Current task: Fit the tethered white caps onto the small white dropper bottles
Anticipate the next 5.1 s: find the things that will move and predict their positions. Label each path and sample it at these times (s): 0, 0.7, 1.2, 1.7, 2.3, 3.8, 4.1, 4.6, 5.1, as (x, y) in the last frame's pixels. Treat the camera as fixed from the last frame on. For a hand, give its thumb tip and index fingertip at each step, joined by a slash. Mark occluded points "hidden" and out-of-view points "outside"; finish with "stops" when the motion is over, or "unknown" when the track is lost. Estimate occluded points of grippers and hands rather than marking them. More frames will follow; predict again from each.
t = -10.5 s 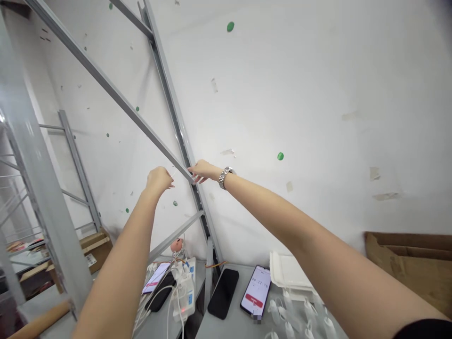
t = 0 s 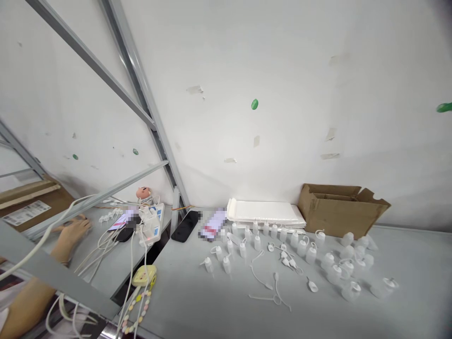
white tether strap with ring: (252, 268) (252, 268) (252, 268) hidden hidden hidden hidden hidden (268, 271)

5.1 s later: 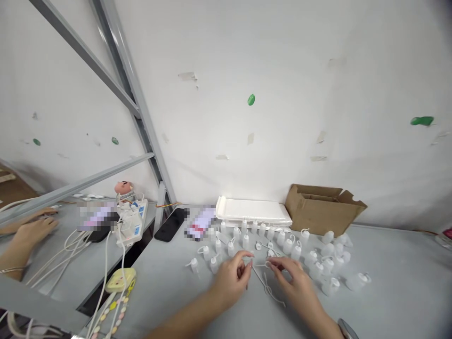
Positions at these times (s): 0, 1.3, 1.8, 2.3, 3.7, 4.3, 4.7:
small translucent dropper bottle: (347, 241) (347, 241) (347, 241) (361, 240) (260, 271) (256, 270) (256, 267)
white tether strap with ring: (255, 269) (261, 273) (252, 264) (250, 262) (249, 259) (251, 259) (248, 270)
left hand: (250, 263)/(254, 259) (266, 274)/(262, 266) (257, 264)/(256, 258) (255, 263)/(257, 255) (255, 258)/(254, 258) (251, 257)/(255, 257) (250, 256)/(254, 256)
right hand: (270, 264)/(267, 264) (268, 269)/(261, 265) (353, 225)/(356, 232) (366, 229)/(371, 247) (261, 274)/(257, 267) (262, 277)/(255, 268) (262, 276)/(253, 261)

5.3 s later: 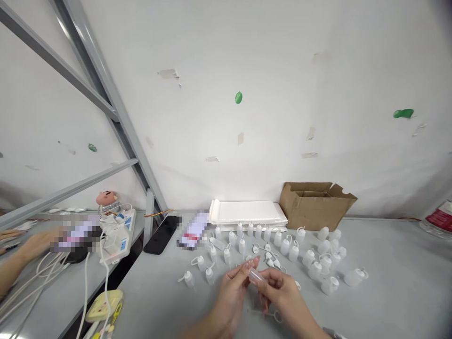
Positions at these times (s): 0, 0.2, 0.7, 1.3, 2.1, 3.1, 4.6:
small translucent dropper bottle: (256, 278) (255, 275) (258, 275) (254, 274) (256, 277) (265, 258) (290, 250)
white tether strap with ring: (240, 285) (238, 287) (249, 284) (250, 284) (252, 285) (254, 253) hidden
left hand: (251, 264)/(256, 262) (248, 261)/(253, 260) (251, 263)/(257, 260) (250, 265)/(257, 259) (252, 262)/(260, 264) (243, 258)/(250, 255) (252, 257)/(262, 252)
right hand: (251, 276)/(253, 286) (251, 277)/(252, 281) (262, 282)/(255, 274) (260, 284)/(253, 277) (256, 274)/(259, 292) (271, 267)/(269, 257) (285, 254)/(283, 251)

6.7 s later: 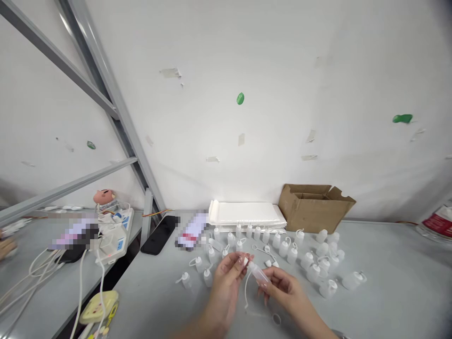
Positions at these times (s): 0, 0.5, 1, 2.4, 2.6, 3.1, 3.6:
left hand: (246, 258)/(244, 257) (251, 264)/(249, 264) (251, 263)/(249, 262) (255, 265)/(253, 264) (253, 262)/(251, 262) (252, 262)/(250, 262) (255, 265)/(251, 264)
right hand: (260, 280)/(259, 285) (261, 286)/(259, 283) (265, 273)/(259, 289) (265, 271)/(260, 285) (264, 276)/(263, 287) (262, 279)/(262, 283) (262, 280)/(259, 287)

